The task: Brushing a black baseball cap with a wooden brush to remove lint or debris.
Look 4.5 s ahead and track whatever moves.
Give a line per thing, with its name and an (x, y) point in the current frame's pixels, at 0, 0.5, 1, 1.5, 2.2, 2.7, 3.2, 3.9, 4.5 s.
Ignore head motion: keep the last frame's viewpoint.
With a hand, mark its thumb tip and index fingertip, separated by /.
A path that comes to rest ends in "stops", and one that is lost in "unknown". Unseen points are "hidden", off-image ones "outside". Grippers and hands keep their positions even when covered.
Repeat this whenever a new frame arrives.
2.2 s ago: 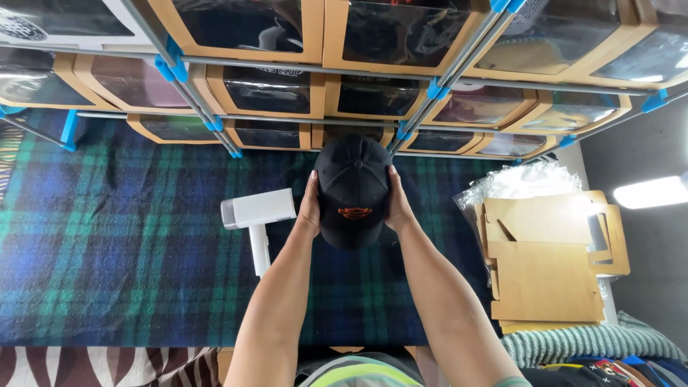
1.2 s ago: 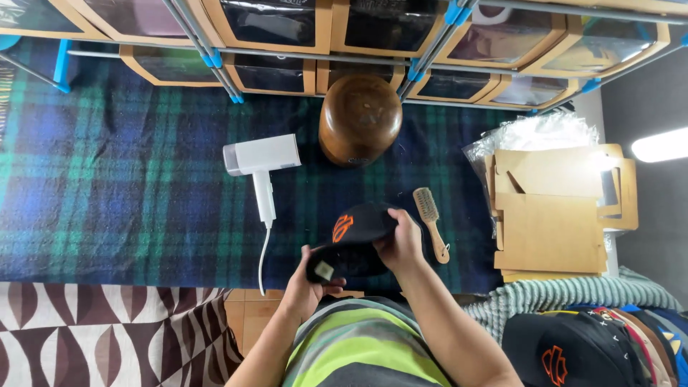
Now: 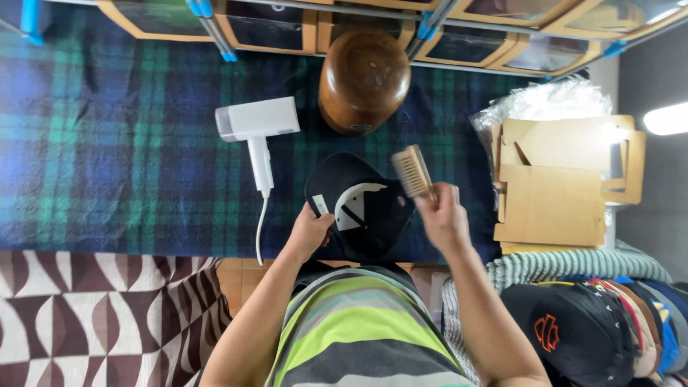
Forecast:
black baseball cap with orange logo: (360, 209) (363, 217) (376, 210) (352, 208) (333, 175) (346, 198) (345, 211) (337, 208) (342, 215)
wooden brush: (416, 178) (404, 151) (338, 202) (450, 163) (431, 196) (431, 196) (431, 196) (431, 196) hidden
white cap insert: (349, 193) (356, 200) (365, 200) (342, 200) (334, 172) (340, 209) (342, 209) (343, 227) (391, 138)
left hand: (330, 216)/(327, 208) (334, 228)/(323, 208) (339, 229)/(332, 215) (325, 231)/(317, 218) (290, 198)/(258, 175) (313, 222)/(291, 200) (309, 209)/(310, 212) (292, 211)/(295, 218) (294, 224)/(296, 235)
right hand: (419, 197)/(434, 188) (404, 174)/(413, 148) (367, 221)/(360, 210) (432, 186)/(452, 177) (324, 206)/(317, 198) (333, 205)/(341, 182) (340, 185)/(349, 178) (343, 213)/(342, 208) (404, 83)/(408, 82)

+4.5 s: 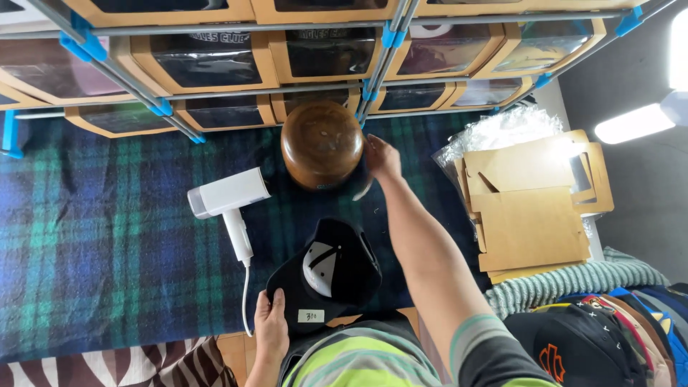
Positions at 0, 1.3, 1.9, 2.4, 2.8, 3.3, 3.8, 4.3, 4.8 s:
black baseball cap with orange logo: (325, 274) (337, 266) (337, 272) (338, 243) (334, 261) (336, 256) (342, 251) (332, 248) (334, 258)
wooden brush: hidden (336, 249) (358, 219) (316, 301) (328, 304) (323, 305) (316, 288) (328, 253) (354, 241)
left hand: (278, 292)/(281, 303) (311, 291)/(300, 260) (307, 302)/(291, 266) (287, 249)/(289, 242) (287, 262)/(290, 253) (291, 257)/(294, 248) (292, 258)/(295, 249) (307, 286)/(301, 270) (305, 287)/(301, 273)
right hand: (364, 139)/(369, 136) (352, 272)/(353, 261) (362, 246)/(371, 242) (331, 312)/(339, 302) (346, 312)/(342, 304) (349, 309)/(345, 297) (334, 303)/(335, 299) (341, 285)/(339, 266) (364, 262)/(364, 254)

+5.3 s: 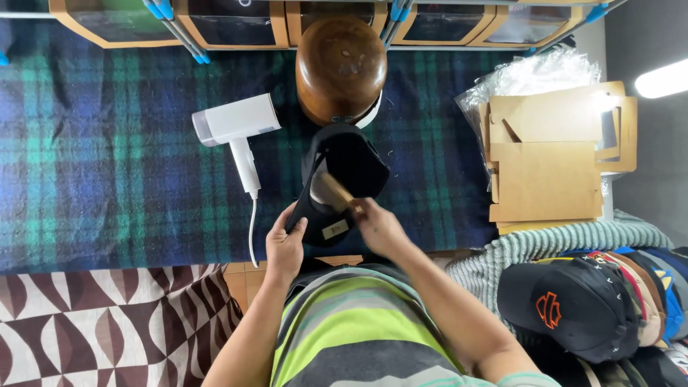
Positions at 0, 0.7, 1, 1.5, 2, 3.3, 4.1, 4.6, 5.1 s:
black baseball cap with orange logo: (340, 181) (331, 192) (344, 176) (337, 190) (332, 199) (329, 186) (336, 182) (310, 178) (339, 171)
wooden brush: (339, 195) (367, 184) (344, 204) (350, 171) (362, 189) (344, 191) (390, 98) (344, 188) (333, 204)
left hand: (305, 217)/(302, 202) (293, 216)/(299, 198) (310, 219)/(314, 201) (298, 214)/(295, 201) (295, 215)/(293, 203) (292, 203)/(291, 188) (332, 147)/(319, 120) (297, 147)/(288, 118) (326, 142)/(329, 124)
right hand: (355, 218)/(354, 208) (382, 207)/(381, 193) (357, 224)/(352, 209) (363, 197)/(364, 185) (373, 203)/(374, 194) (362, 217)/(359, 209) (364, 140)/(377, 142) (368, 210)/(363, 188) (362, 218)/(350, 203)

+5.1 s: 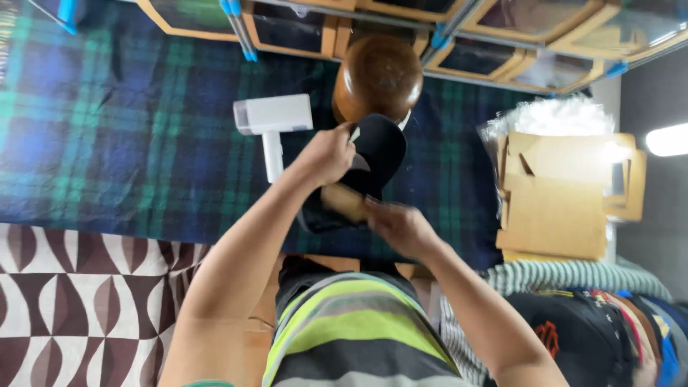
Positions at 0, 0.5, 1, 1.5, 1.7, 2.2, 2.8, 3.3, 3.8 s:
black baseball cap with orange logo: (360, 172) (354, 160) (359, 162) (368, 160) (357, 152) (356, 165) (359, 166) (365, 161) (340, 160)
wooden brush: (348, 204) (374, 172) (350, 207) (356, 180) (385, 177) (350, 178) (364, 178) (349, 209) (358, 200)
left hand: (352, 143)/(356, 128) (325, 157)/(321, 138) (328, 161)/(320, 142) (338, 160)/(333, 143) (326, 143)/(323, 122) (351, 131)/(360, 117) (349, 132)/(355, 115) (334, 152)/(333, 127) (305, 164)/(293, 144)
right hand: (374, 221)/(365, 205) (394, 202)/(392, 182) (367, 234)/(360, 223) (361, 206)/(364, 202) (394, 204)/(394, 189) (371, 192)/(359, 187) (379, 200)/(373, 186) (353, 224)/(352, 216) (368, 219)/(367, 217)

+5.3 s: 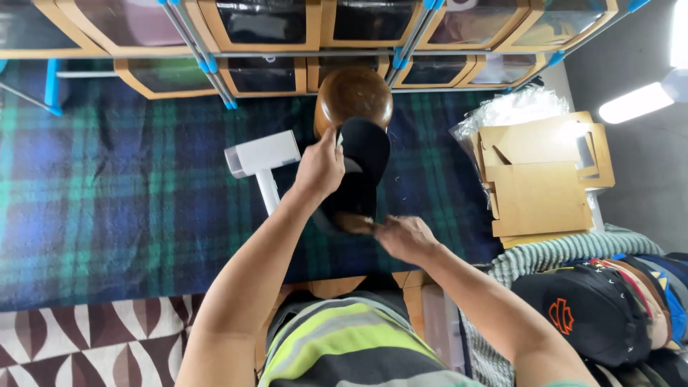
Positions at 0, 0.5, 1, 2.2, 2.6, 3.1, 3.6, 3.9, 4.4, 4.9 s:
black baseball cap with orange logo: (357, 177) (340, 164) (380, 185) (359, 184) (357, 177) (377, 173) (374, 173) (374, 174) (371, 181) (357, 184)
wooden brush: (358, 224) (383, 198) (385, 235) (385, 189) (355, 196) (367, 211) (376, 204) (378, 211) (370, 187) (394, 196)
left hand: (340, 144)/(341, 130) (309, 166)/(300, 154) (348, 171)/(338, 159) (319, 191)/(308, 182) (323, 187)/(310, 176) (359, 146)/(357, 128) (354, 153)/(358, 134) (354, 154)/(361, 136) (354, 149)/(353, 129) (315, 178)/(301, 164)
right hand: (378, 234)/(375, 233) (411, 218)/(402, 202) (400, 236)/(390, 231) (389, 225)/(391, 218) (374, 221)/(372, 214) (391, 213)/(376, 210) (394, 217)/(391, 215) (394, 219)/(386, 221) (382, 218)/(376, 213) (407, 215)/(408, 210)

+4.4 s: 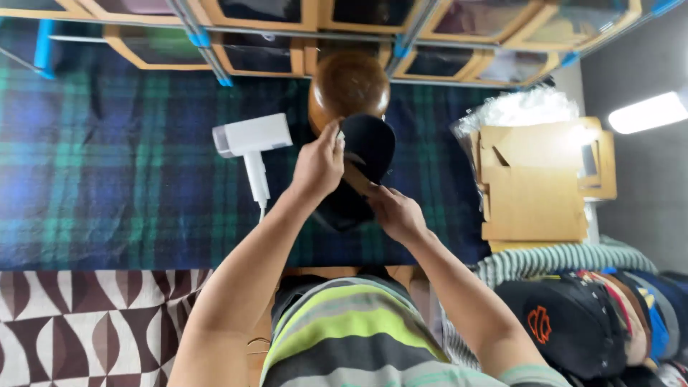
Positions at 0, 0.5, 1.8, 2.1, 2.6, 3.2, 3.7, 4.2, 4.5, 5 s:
black baseball cap with orange logo: (358, 174) (343, 176) (343, 187) (343, 184) (351, 210) (353, 204) (346, 189) (344, 199) (347, 208) (314, 188)
wooden brush: (359, 181) (384, 191) (374, 206) (333, 198) (370, 186) (393, 183) (346, 226) (403, 193) (385, 194) (406, 210)
left hand: (342, 139)/(344, 119) (300, 166)/(286, 150) (315, 210)/(313, 210) (317, 213)/(315, 216) (318, 220)/(314, 225) (315, 206)/(311, 211) (315, 203)/(315, 200) (313, 209)/(311, 200) (315, 210)/(315, 197) (295, 195)/(297, 179)
right hand: (368, 213)/(362, 207) (395, 212)/(397, 207) (390, 229)/(391, 221) (355, 220)/(355, 211) (370, 212)/(371, 204) (401, 209)/(400, 188) (371, 247)/(365, 230) (403, 225)/(399, 207) (391, 219)/(389, 209) (420, 233)/(421, 221)

